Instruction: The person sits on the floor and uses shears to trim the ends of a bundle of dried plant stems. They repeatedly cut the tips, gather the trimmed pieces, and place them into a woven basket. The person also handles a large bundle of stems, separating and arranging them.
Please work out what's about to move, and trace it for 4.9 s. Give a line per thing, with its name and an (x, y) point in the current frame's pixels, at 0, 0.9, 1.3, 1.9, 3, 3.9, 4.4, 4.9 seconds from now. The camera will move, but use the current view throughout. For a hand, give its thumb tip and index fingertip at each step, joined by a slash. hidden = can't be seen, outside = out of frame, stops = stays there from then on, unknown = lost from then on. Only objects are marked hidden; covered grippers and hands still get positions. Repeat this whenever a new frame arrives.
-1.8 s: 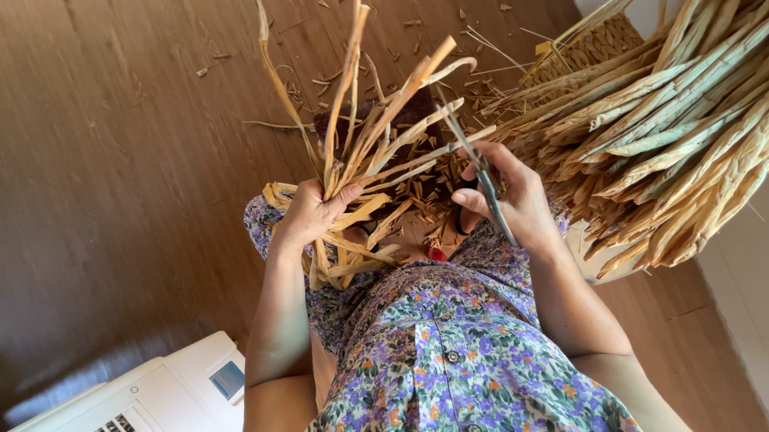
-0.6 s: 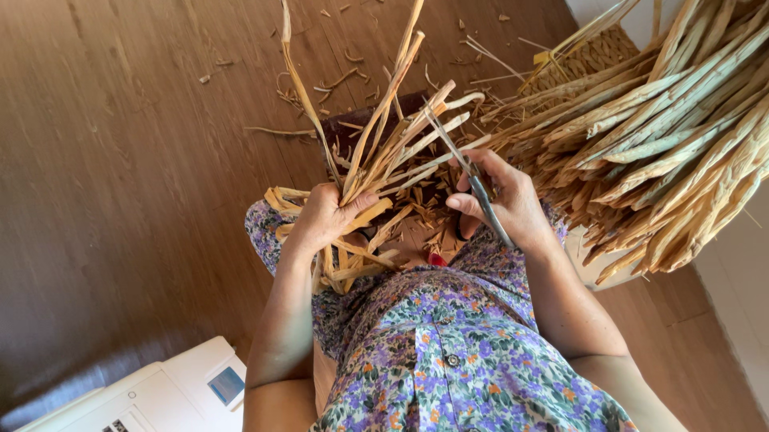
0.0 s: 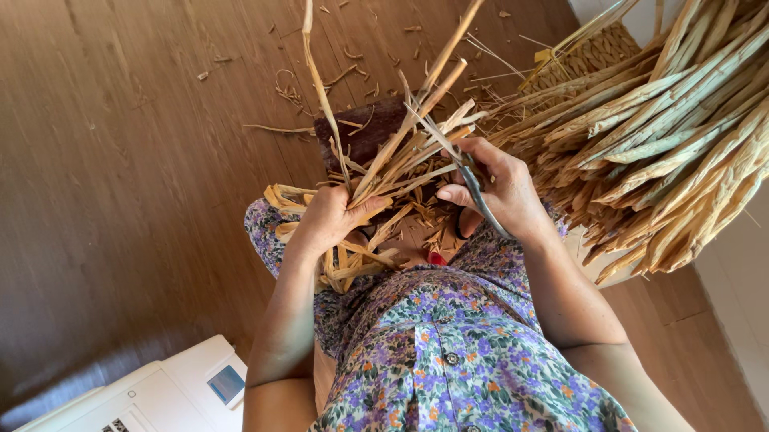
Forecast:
metal shears: (463, 166) (476, 121) (459, 105) (499, 98) (401, 193) (437, 157) (468, 132) (519, 116)
small bunch of dried stems: (363, 186) (379, 189) (384, 192) (386, 179) (330, 160) (404, 137) (449, 122) (491, 121)
left hand: (383, 203)/(372, 196) (382, 206)/(373, 183) (380, 210)/(379, 174) (380, 196)/(374, 182) (334, 148)/(323, 100) (367, 162)/(383, 88) (439, 229)/(426, 162) (459, 252)/(468, 228)
right hand: (442, 192)/(451, 156) (452, 164)/(472, 105) (439, 152)/(460, 90) (464, 125)/(472, 93) (376, 243)/(372, 173) (397, 189)/(404, 155) (422, 146)/(438, 125) (460, 124)/(485, 99)

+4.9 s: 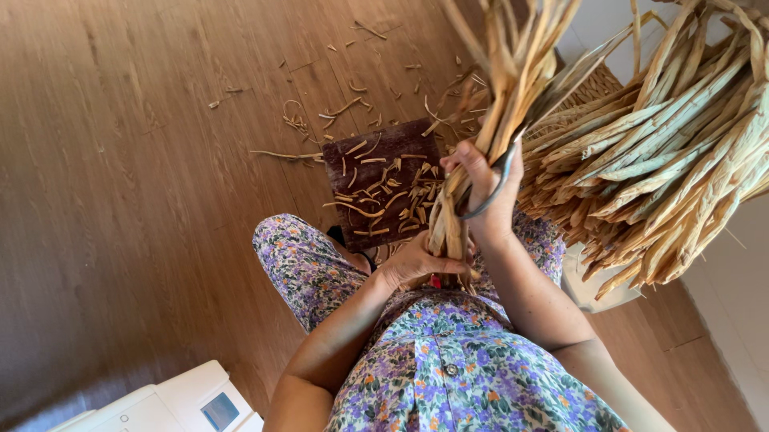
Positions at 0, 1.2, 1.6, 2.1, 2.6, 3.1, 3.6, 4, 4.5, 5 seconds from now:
metal shears: (517, 138) (705, 166) hidden hidden hidden (727, 58) (733, 61) (734, 60) (729, 55) (731, 55)
small bunch of dried stems: (490, 144) (610, 197) (667, 167) (737, 132) (749, 122) hidden hidden hidden hidden hidden
left hand: (461, 270)/(469, 247) (475, 263)/(474, 240) (536, 221)/(537, 185) (679, 182)/(698, 87) (678, 173)/(680, 103) (684, 197)/(683, 124) (679, 212)/(676, 133) (651, 236)/(664, 171) (606, 223)/(626, 195) (557, 207)/(566, 194)
right hand: (462, 145)/(485, 123) (735, 138)/(753, 107) outside unknown

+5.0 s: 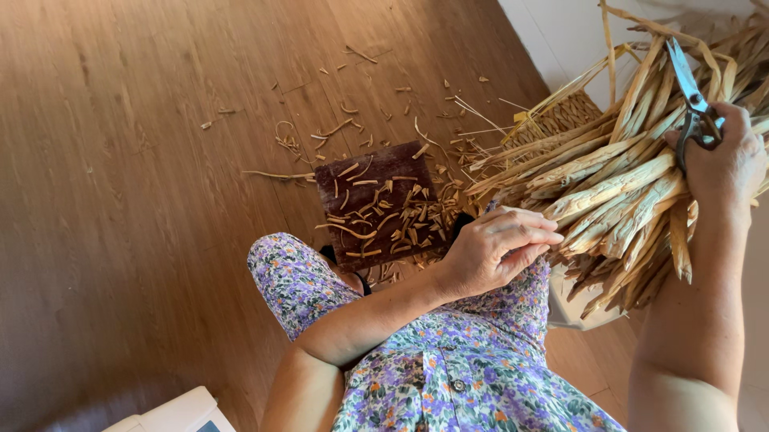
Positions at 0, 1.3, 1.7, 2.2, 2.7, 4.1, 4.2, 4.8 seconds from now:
metal shears: (696, 103) (624, 192) (443, 224) (409, 236) (409, 232) (418, 224) stops
left hand: (548, 251)/(556, 240) (451, 237)/(457, 227) (433, 239)/(440, 231) (401, 235)/(409, 229) (407, 219)/(411, 223) (413, 219)/(418, 214) stops
right hand: (669, 140)/(715, 117) (592, 217)/(631, 182) (444, 257)/(448, 219) (405, 253)/(408, 225) (407, 245)/(406, 215) (406, 237)/(411, 209) stops

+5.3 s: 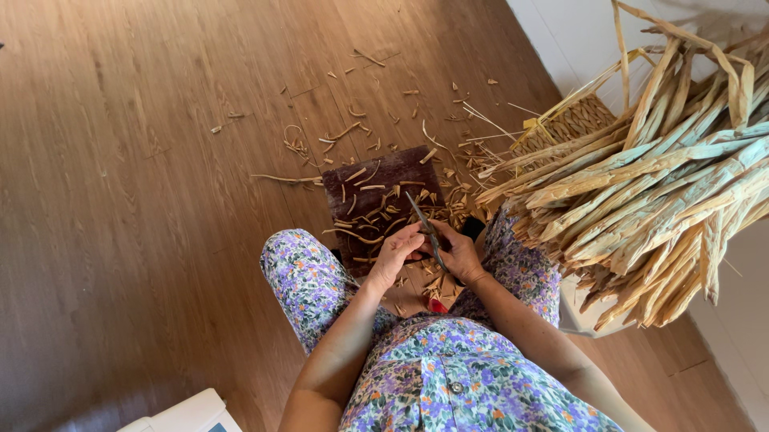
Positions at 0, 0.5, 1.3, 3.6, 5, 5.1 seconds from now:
metal shears: (429, 229) (430, 229) (474, 290) hidden hidden hidden
large bundle of dried stems: (655, 180) (655, 180) (655, 180) (620, 201) (619, 203) (625, 207)
left hand: (424, 233)/(430, 218) (424, 234)/(429, 218) (431, 181)/(435, 160) (617, 141)/(568, 111) (649, 184)/(622, 135) (651, 186)/(628, 134)
right hand: (417, 243)/(423, 215) (418, 244)/(425, 216) (465, 334)/(467, 286) outside (701, 188)/(663, 172) (707, 187)/(670, 168)

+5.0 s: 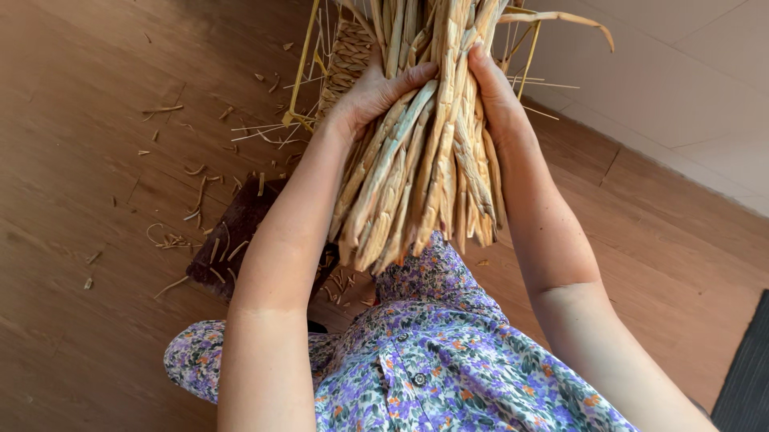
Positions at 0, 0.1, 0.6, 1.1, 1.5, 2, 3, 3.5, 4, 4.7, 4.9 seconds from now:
large bundle of dried stems: (427, 108) (432, 110) (370, 144) (100, 388) (220, 403) (260, 389) (268, 390) (252, 400) (281, 357) (296, 282) (312, 315)
left hand: (425, 79)/(391, 31) (427, 81)/(392, 28) (326, 148)/(277, 99) (262, 328)/(254, 291) (337, 360)/(329, 330) (350, 392)/(340, 363) (281, 281)/(280, 290) unknown
right hand: (477, 43)/(450, 41) (477, 42)/(451, 34) (349, 115)/(338, 10) outside (264, 431)/(176, 375) (322, 405)/(229, 375) outside (265, 367)/(233, 296) (271, 274)/(286, 240) (330, 229)/(334, 192) (338, 262)/(330, 219)

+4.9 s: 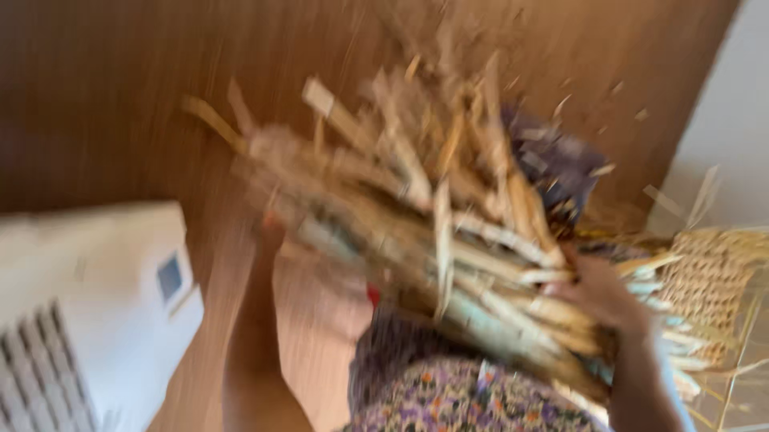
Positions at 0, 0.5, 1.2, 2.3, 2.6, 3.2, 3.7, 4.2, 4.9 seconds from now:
large bundle of dried stems: (439, 240) (429, 231) (428, 238) (475, 275) (474, 275) (592, 375) stops
long dried stem: (214, 122) (230, 94) hidden hidden (742, 85) outside outside outside outside
long dried stem: hidden hidden hidden hidden outside (743, 208) (692, 191) outside outside
left hand: (294, 200)/(282, 199) (313, 170)/(300, 172) (283, 185)/(274, 186) unknown
right hand: (543, 285)/(550, 247) (528, 275)/(531, 235) (512, 275)/(515, 227) (499, 258)/(490, 207) (497, 244)/(474, 196) (676, 265)/(648, 186) (729, 231)/(701, 221) outside outside/(754, 230)

